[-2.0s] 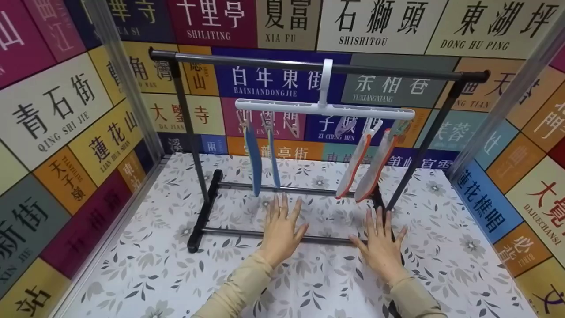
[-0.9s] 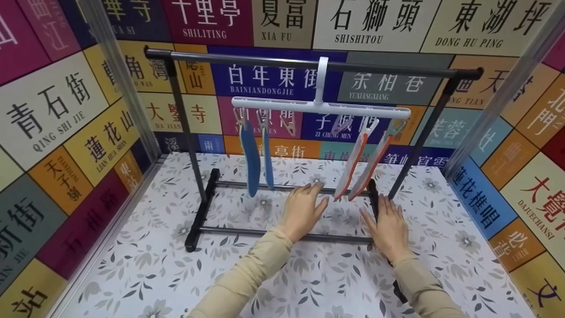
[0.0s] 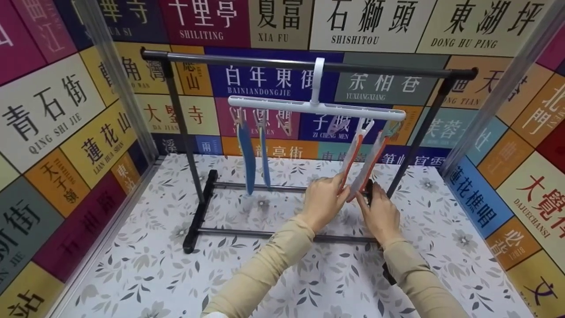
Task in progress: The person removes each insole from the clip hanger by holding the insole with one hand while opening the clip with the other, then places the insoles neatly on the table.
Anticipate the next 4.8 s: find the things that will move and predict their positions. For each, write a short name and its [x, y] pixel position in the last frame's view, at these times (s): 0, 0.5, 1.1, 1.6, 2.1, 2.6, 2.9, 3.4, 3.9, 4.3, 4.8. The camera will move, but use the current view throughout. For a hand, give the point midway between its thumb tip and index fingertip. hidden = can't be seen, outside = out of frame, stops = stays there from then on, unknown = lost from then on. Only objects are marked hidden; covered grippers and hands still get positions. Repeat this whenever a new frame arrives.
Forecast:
red patterned insole: [368, 168] [376, 171] [382, 178] [385, 184] [385, 190] [387, 192] [387, 192] [387, 194] [386, 198] [393, 205] [393, 206]
white clip hanger: [316, 108] [316, 108] [316, 108] [316, 108] [317, 109] [316, 109] [317, 109] [321, 109] [320, 109] [322, 109] [331, 111]
left hand: [352, 176] [363, 173] [373, 173] [387, 169] [395, 149] [399, 151] [399, 151] [400, 152] [399, 151] [402, 154] [395, 154]
right hand: [371, 184] [371, 188] [378, 198] [383, 200] [384, 205] [387, 206] [389, 207] [390, 207] [392, 217] [400, 223] [401, 226]

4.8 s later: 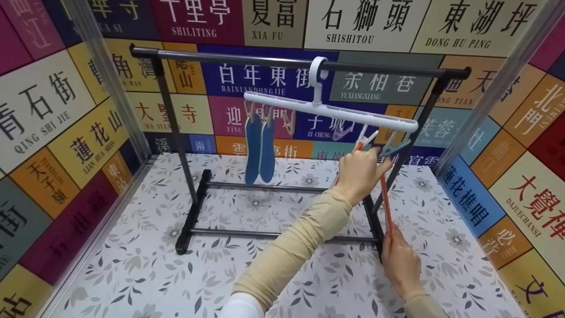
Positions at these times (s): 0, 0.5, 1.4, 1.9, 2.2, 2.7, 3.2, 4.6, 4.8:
red patterned insole: [387, 207] [388, 210] [390, 224] [403, 230] [402, 228] [395, 229] [392, 226] stops
left hand: [389, 154] [395, 156] [374, 165] [354, 167] [346, 168] [344, 174] [339, 175] [332, 177] [333, 174]
right hand: [395, 226] [397, 228] [406, 240] [419, 246] [418, 243] [411, 245] [404, 241] [390, 230] [382, 225]

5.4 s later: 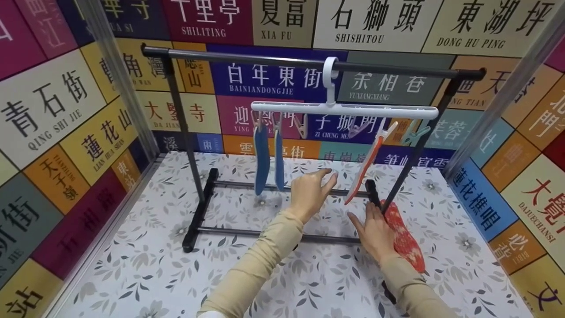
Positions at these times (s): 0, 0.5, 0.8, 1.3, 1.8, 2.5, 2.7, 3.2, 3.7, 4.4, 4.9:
red patterned insole: [365, 169] [365, 169] [369, 170] [369, 173] [370, 180] [369, 189] [367, 190] [366, 193] [365, 200] [371, 203] [373, 205]
left hand: [340, 169] [345, 165] [348, 164] [355, 159] [363, 148] [384, 136] [385, 140] [381, 146] [380, 145] [376, 143] [355, 157]
right hand: [364, 204] [356, 191] [355, 192] [359, 201] [364, 198] [362, 205] [362, 205] [361, 208] [364, 220] [370, 229] [371, 232]

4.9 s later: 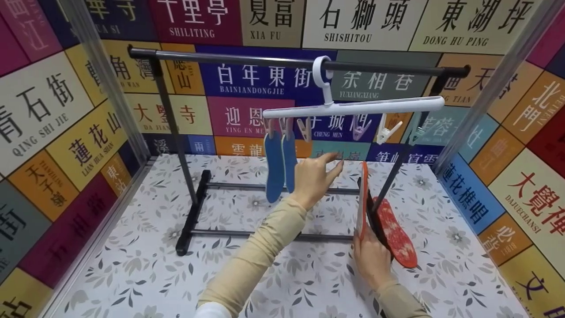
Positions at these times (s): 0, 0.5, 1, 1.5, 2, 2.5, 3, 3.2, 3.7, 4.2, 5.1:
red patterned insole: [363, 201] [367, 203] [365, 207] [388, 226] [411, 231] [406, 220] [396, 223] [394, 225] [392, 224] [396, 230] [396, 230]
left hand: [346, 155] [332, 167] [325, 175] [320, 180] [313, 185] [308, 186] [303, 188] [304, 189] [305, 191] [301, 193] [272, 178]
right hand: [364, 229] [367, 235] [380, 230] [413, 245] [438, 247] [426, 232] [415, 234] [408, 235] [404, 234] [384, 226] [356, 212]

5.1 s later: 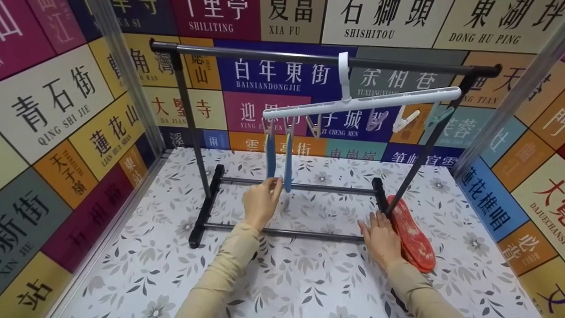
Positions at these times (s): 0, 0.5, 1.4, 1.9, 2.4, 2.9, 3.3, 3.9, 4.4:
blue insole: [288, 163] [288, 163] [288, 163] [288, 163] [289, 163] [289, 165] [290, 173] [291, 176] [291, 186]
left hand: [287, 175] [280, 162] [285, 142] [291, 132] [292, 128] [301, 128] stops
right hand: [370, 214] [339, 205] [303, 187] [299, 179] [298, 175] [300, 177] [302, 182] [304, 188] [311, 196]

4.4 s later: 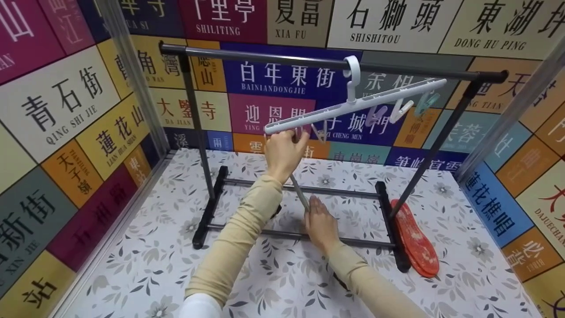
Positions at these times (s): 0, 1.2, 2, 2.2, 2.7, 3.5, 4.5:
blue insole: [298, 189] [339, 200] [365, 206] [371, 210] [405, 217] [445, 234] [436, 227]
left hand: [306, 135] [301, 158] [302, 176] [303, 178] [300, 183] [301, 195] [296, 199]
right hand: [315, 199] [355, 212] [386, 218] [395, 220] [431, 231] [473, 248] [450, 239]

